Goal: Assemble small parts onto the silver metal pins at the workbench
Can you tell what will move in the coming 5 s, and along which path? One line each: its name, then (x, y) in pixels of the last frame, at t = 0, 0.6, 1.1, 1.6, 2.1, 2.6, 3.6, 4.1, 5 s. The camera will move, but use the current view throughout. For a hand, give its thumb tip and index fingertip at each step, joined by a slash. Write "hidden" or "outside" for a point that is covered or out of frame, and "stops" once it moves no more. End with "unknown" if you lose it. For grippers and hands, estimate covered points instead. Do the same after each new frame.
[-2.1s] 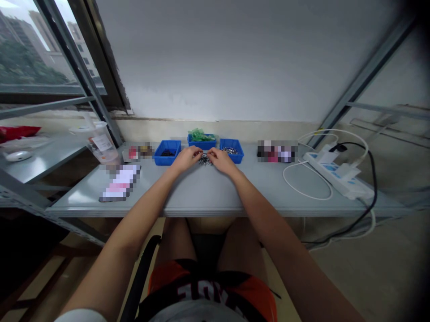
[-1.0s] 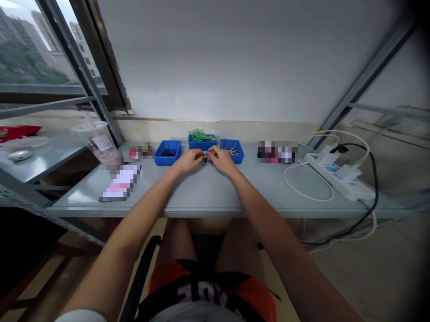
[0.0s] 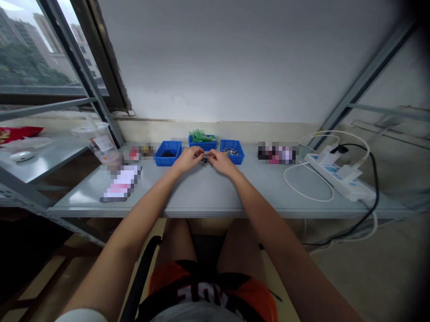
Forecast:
right hand: (207, 156)/(206, 158) (208, 156)/(206, 157) (208, 153)/(207, 154) (208, 153)/(208, 155) (210, 153)/(208, 153) (210, 157)/(206, 155) (210, 155)/(208, 155) (210, 157)/(207, 157) (209, 166)/(206, 166)

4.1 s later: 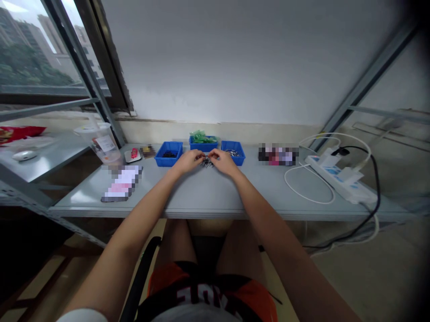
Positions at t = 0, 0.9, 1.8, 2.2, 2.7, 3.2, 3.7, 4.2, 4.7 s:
left hand: (204, 158)/(205, 158) (197, 160)/(199, 159) (194, 163)/(194, 164) (194, 163)/(193, 164) (199, 157)/(199, 158) (202, 153)/(202, 155) (201, 153)/(202, 155) (205, 154)/(206, 153) (205, 153)/(206, 154)
right hand: (211, 158)/(207, 158) (209, 167)/(206, 167) (209, 167)/(206, 167) (208, 167)/(206, 167) (210, 160)/(209, 159) (211, 155)/(209, 158) (211, 155)/(210, 159) (207, 157)/(207, 163) (206, 158)/(205, 163)

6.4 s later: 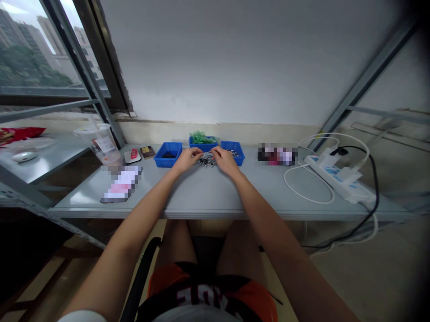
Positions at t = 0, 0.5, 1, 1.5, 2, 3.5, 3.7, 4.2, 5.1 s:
silver metal pin: (205, 153) (205, 152) (204, 159) (204, 163) (205, 163) (206, 169) stops
left hand: (203, 154)/(203, 156) (203, 151)/(204, 151) (202, 160)/(201, 162) (201, 164)/(202, 165) (204, 165)/(204, 165) (205, 171)/(206, 170) (205, 171)/(206, 172) (205, 174)/(205, 176) (203, 168)/(202, 171)
right hand: (212, 151)/(209, 154) (208, 157)/(205, 159) (211, 156)/(210, 160) (214, 168)/(215, 172) (215, 164)/(215, 170) (209, 168)/(208, 170) (208, 170)/(207, 173) (209, 170)/(207, 172) (209, 173)/(210, 176)

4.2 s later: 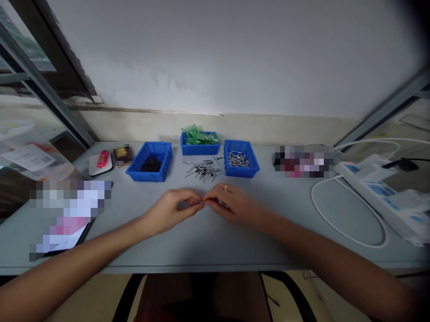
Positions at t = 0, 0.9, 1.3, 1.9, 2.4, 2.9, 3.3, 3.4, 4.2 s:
silver metal pin: (202, 202) (202, 196) (201, 193) (198, 189) (198, 189) (200, 190) (199, 190) (198, 189) hidden
left hand: (200, 205)/(200, 206) (197, 198)/(195, 198) (196, 198)/(199, 197) (193, 191)/(195, 191) (193, 192)/(194, 192) (194, 195)/(194, 195) (193, 191)/(193, 194) (193, 191)/(192, 194) (194, 200)/(197, 193)
right hand: (207, 203)/(203, 202) (207, 198)/(208, 199) (211, 193)/(207, 193) (209, 192)/(207, 191) (212, 190)/(211, 190) (212, 189)/(210, 189) (213, 198)/(205, 198) (214, 199)/(206, 199) (221, 182)/(219, 182)

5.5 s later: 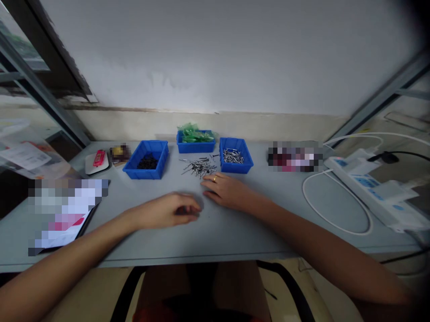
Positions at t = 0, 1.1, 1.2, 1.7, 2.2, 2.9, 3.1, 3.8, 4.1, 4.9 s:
left hand: (196, 220)/(202, 217) (191, 201)/(195, 201) (189, 198)/(193, 199) (202, 195)/(202, 197) (202, 197)/(198, 200) (196, 186)/(199, 187) (197, 188)/(199, 185) (196, 189)/(196, 189) (198, 192)/(198, 192) (199, 189)/(198, 189)
right hand: (205, 194)/(203, 189) (207, 191)/(206, 190) (207, 190)/(205, 189) (208, 194)/(204, 194) (210, 189)/(200, 185) (208, 184)/(206, 184) (206, 186)/(206, 186) (207, 188)/(202, 183) (206, 190)/(200, 186) (207, 185)/(201, 177)

